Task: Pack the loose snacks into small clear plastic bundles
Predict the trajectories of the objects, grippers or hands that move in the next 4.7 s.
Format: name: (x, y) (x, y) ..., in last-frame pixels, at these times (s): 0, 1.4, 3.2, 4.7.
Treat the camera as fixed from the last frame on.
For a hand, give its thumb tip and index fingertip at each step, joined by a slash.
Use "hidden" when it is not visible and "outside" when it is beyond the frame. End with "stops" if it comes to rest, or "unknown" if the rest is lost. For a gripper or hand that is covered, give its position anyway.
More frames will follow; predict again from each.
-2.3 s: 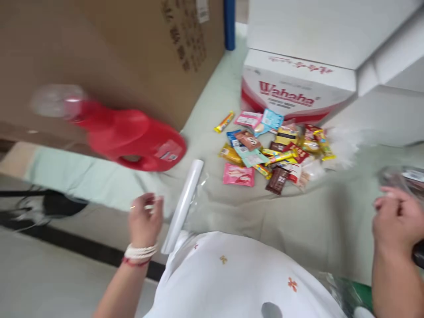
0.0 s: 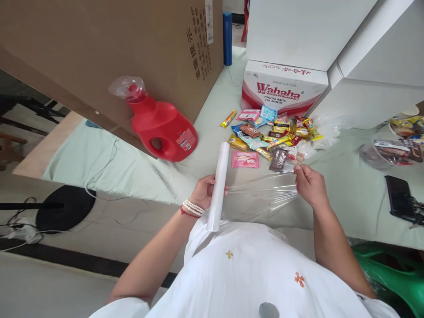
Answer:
roll of clear plastic wrap: (219, 186) (213, 175) (213, 175) (202, 185)
pink wafer packet: (245, 159) (245, 159) (244, 113) (277, 178)
left hand: (224, 179)/(223, 180) (232, 186)/(242, 179) (262, 209)/(270, 198) (208, 165)/(198, 163)
right hand: (293, 166)/(292, 177) (298, 178)/(300, 175) (243, 119)/(251, 111) (242, 181)/(239, 169)

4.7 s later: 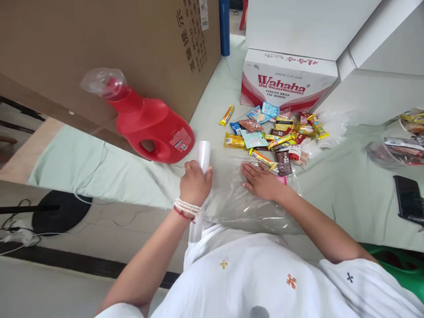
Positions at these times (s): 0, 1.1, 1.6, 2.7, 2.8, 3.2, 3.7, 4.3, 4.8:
clear plastic wrap sheet: (255, 199) (271, 204) (273, 185) (272, 177) (270, 177) (266, 172) (261, 171) (257, 171) (255, 169)
pink wafer packet: (280, 179) (266, 185) (266, 185) (266, 185) (266, 185) (266, 185) (266, 185) (266, 185) (257, 178)
pink wafer packet: hidden (265, 183) (265, 183) (265, 183) (265, 183) (265, 183) (265, 183) (265, 183) (256, 176)
left hand: (206, 169)/(195, 166) (231, 226)/(246, 219) (234, 180)/(234, 179) (251, 175)/(248, 172) (250, 174)/(245, 165) (242, 178)/(245, 179) (242, 168)/(235, 158) (235, 164)/(234, 165) (234, 165)/(233, 165)
right hand: (243, 184)/(240, 171) (294, 228)/(286, 225) (297, 183)/(293, 178) (250, 164)/(250, 164) (249, 162)/(250, 163) (252, 163)/(244, 166) (236, 154)/(240, 161) (260, 156)/(254, 158) (263, 162)/(257, 166)

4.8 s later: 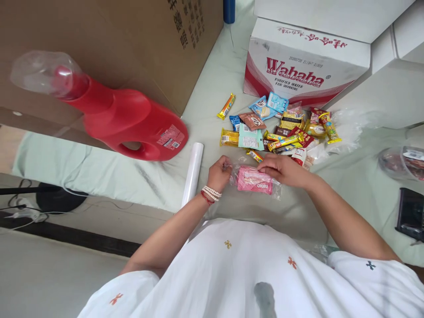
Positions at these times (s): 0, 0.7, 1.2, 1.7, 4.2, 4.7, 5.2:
clear plastic wrap sheet: (253, 180) (245, 185) (257, 188) (265, 191) outside outside outside
pink wafer packet: (254, 181) (249, 186) (254, 189) (257, 189) outside outside outside
left hand: (231, 167)/(230, 167) (222, 173)/(225, 173) (254, 185)/(256, 186) (253, 187)/(253, 173) unknown
right hand: (263, 170)/(255, 171) (264, 189)/(251, 185) (263, 197)/(251, 190) (278, 191)/(275, 191) outside (399, 163)/(395, 157) (348, 161)/(343, 159)

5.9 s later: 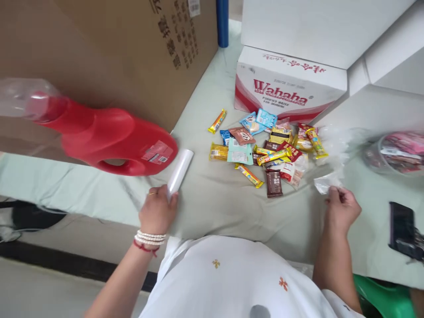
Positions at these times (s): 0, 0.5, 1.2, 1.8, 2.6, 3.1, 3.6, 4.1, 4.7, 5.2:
roll of clear plastic wrap: (169, 190) (163, 198) stops
crumpled clear plastic sheet: (327, 184) (261, 203) (249, 202) (255, 215) (255, 189) (250, 204) (250, 202) (255, 212) stops
dark brown snack packet: (274, 183) (274, 183) (274, 183) (274, 183) (274, 183) (274, 183) (274, 183) (274, 183) (278, 147) (262, 155)
left hand: (174, 194)/(168, 189) (267, 197)/(263, 200) (230, 195)/(229, 198) (248, 207)/(246, 193) (248, 178)/(243, 192) (228, 185)/(235, 190) (225, 202)/(223, 190) (220, 235)/(236, 214) (214, 232)/(232, 209) (217, 213)/(229, 199)
right hand: (330, 186)/(333, 188) (267, 201)/(267, 201) (274, 214)/(270, 198) (271, 192)/(270, 195) (332, 186)/(322, 191) (270, 201)/(269, 195) (287, 214)/(287, 212) (304, 200)/(301, 200) (287, 152)/(283, 146) (266, 151)/(264, 150)

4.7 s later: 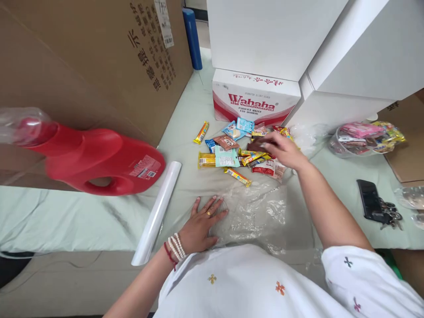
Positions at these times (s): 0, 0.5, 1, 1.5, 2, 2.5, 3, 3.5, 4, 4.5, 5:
crumpled clear plastic sheet: (255, 210) (255, 210) (255, 210) (255, 210) (241, 216) (242, 201) (241, 203) (242, 206) (250, 200) (241, 203) (244, 202)
dark brown snack packet: (258, 146) (247, 157) (248, 155) (236, 211) (242, 210) (242, 210) (242, 210) (239, 208) (243, 203) (236, 204) (240, 203)
dark brown snack packet: hidden (245, 160) (244, 156) (230, 214) (236, 215) (236, 215) (236, 215) (234, 211) (241, 205) (235, 207) (236, 206)
left hand: (212, 238)/(228, 212) (213, 218)/(223, 202) (222, 220)/(225, 202) (220, 218)/(222, 200) (210, 237)/(221, 232) (213, 201)/(201, 184) (211, 201)/(214, 199) (209, 201)/(209, 196) (239, 214)/(241, 218) (224, 209)/(217, 195) (214, 210)/(220, 205)
right hand: (266, 149)/(263, 145) (250, 152)/(248, 152) (252, 163)/(252, 152) (241, 217)/(237, 204) (263, 233)/(258, 230) (239, 186)/(236, 174) (237, 187)/(227, 176) (244, 223)/(228, 219) (245, 228)/(233, 225) (245, 217)/(242, 200) (230, 222)/(223, 217)

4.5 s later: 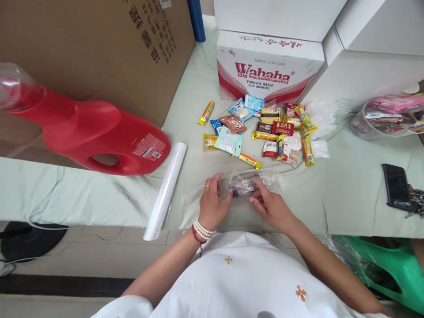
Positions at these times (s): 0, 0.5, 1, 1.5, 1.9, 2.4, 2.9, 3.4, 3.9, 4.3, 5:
crumpled clear plastic sheet: (248, 186) (249, 186) (266, 180) (251, 179) (244, 184) (305, 176) (397, 118) (384, 119) (381, 117) (375, 120) (380, 115)
dark brown snack packet: (243, 186) (246, 185) (259, 180) (250, 179) (243, 184) (305, 176) (398, 118) (384, 119) (381, 117) (375, 120) (380, 115)
left hand: (230, 190)/(222, 177) (220, 191)/(226, 186) (250, 186)/(254, 176) (250, 185)/(244, 178) (247, 182)/(242, 184) (260, 188)/(262, 176) (243, 189)/(240, 185) (247, 188)/(242, 188) (246, 188)/(241, 189) (243, 188)/(239, 191) (239, 185)/(233, 187)
right hand: (252, 199)/(249, 182) (236, 204)/(229, 199) (267, 197)/(264, 193) (259, 176)/(255, 175) (246, 202)/(246, 180) (319, 185)/(324, 174) outside/(412, 104) (394, 130)/(396, 130) (392, 115)/(388, 115) (384, 120)/(383, 117) (335, 137)/(333, 136)

